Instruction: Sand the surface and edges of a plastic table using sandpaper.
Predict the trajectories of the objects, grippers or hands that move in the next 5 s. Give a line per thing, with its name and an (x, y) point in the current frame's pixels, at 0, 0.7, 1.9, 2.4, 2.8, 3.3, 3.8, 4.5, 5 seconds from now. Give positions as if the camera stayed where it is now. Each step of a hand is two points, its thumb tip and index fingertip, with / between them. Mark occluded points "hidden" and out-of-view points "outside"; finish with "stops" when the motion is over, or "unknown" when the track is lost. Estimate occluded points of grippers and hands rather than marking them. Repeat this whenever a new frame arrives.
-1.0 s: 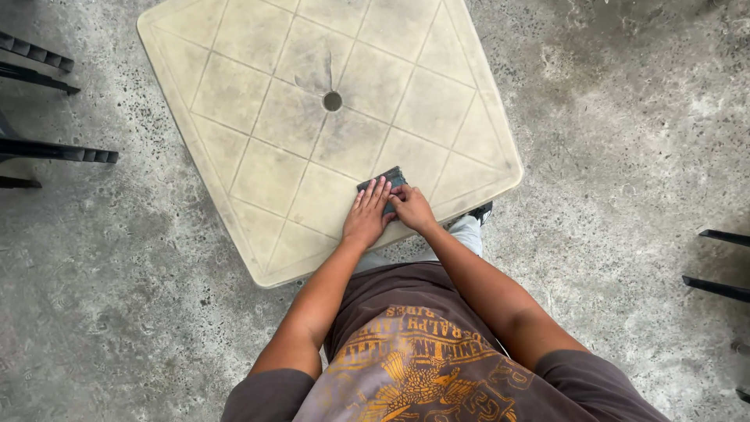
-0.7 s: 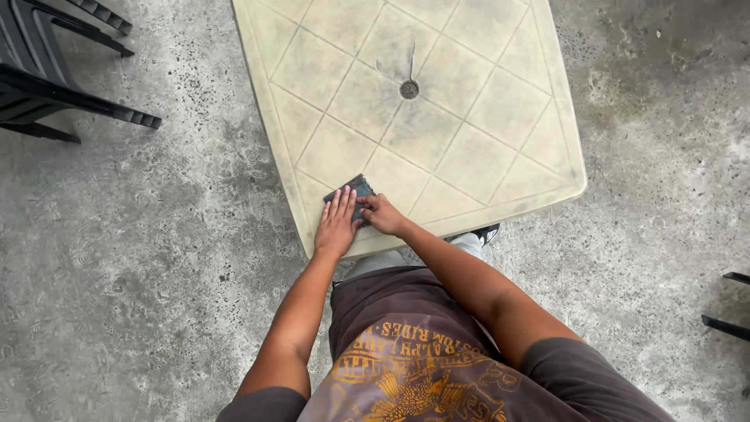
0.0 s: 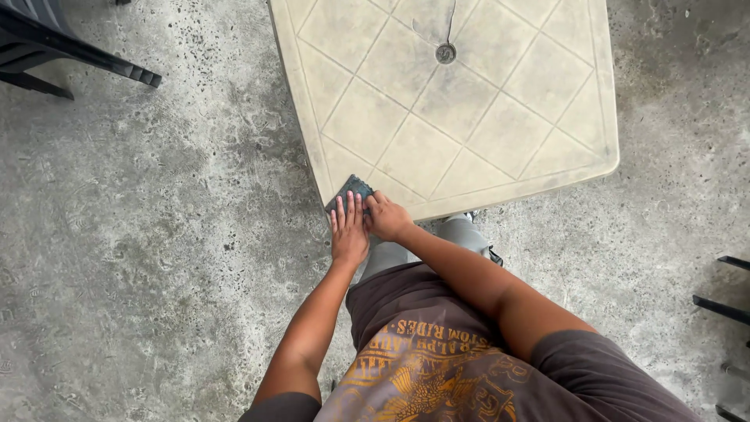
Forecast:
dark gray-blue folded sanding cloth: (350, 199) (481, 159) (521, 70) (359, 108) (343, 136) (364, 197) (384, 219) (498, 245) (667, 326)
left hand: (365, 221)/(357, 195) (481, 183)/(492, 157) (523, 93)/(527, 59) (366, 134)/(359, 99) (358, 161)/(345, 129) (377, 220)/(366, 191) (384, 236)/(385, 214) (484, 246)/(481, 238) (668, 308)/(660, 299)
right hand: (365, 222)/(366, 210) (487, 178)/(492, 173) (524, 82)/(529, 76) (363, 122)/(369, 112) (350, 147)/(355, 105) (371, 210)/(373, 181) (391, 230)/(399, 203) (507, 262)/(522, 246) (698, 330)/(691, 317)

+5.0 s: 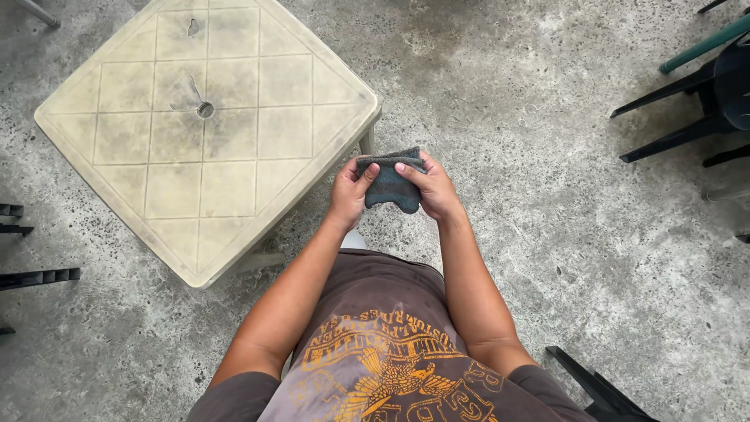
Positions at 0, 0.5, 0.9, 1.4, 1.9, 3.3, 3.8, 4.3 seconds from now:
dark gray-blue folded sanding cloth: (391, 179) (417, 91) (480, 12) outside outside outside outside outside
left hand: (375, 165)/(379, 164) (395, 73)/(403, 85) outside/(469, 11) outside outside outside outside outside
right hand: (401, 165)/(399, 160) (427, 62)/(424, 67) outside outside outside outside outside outside

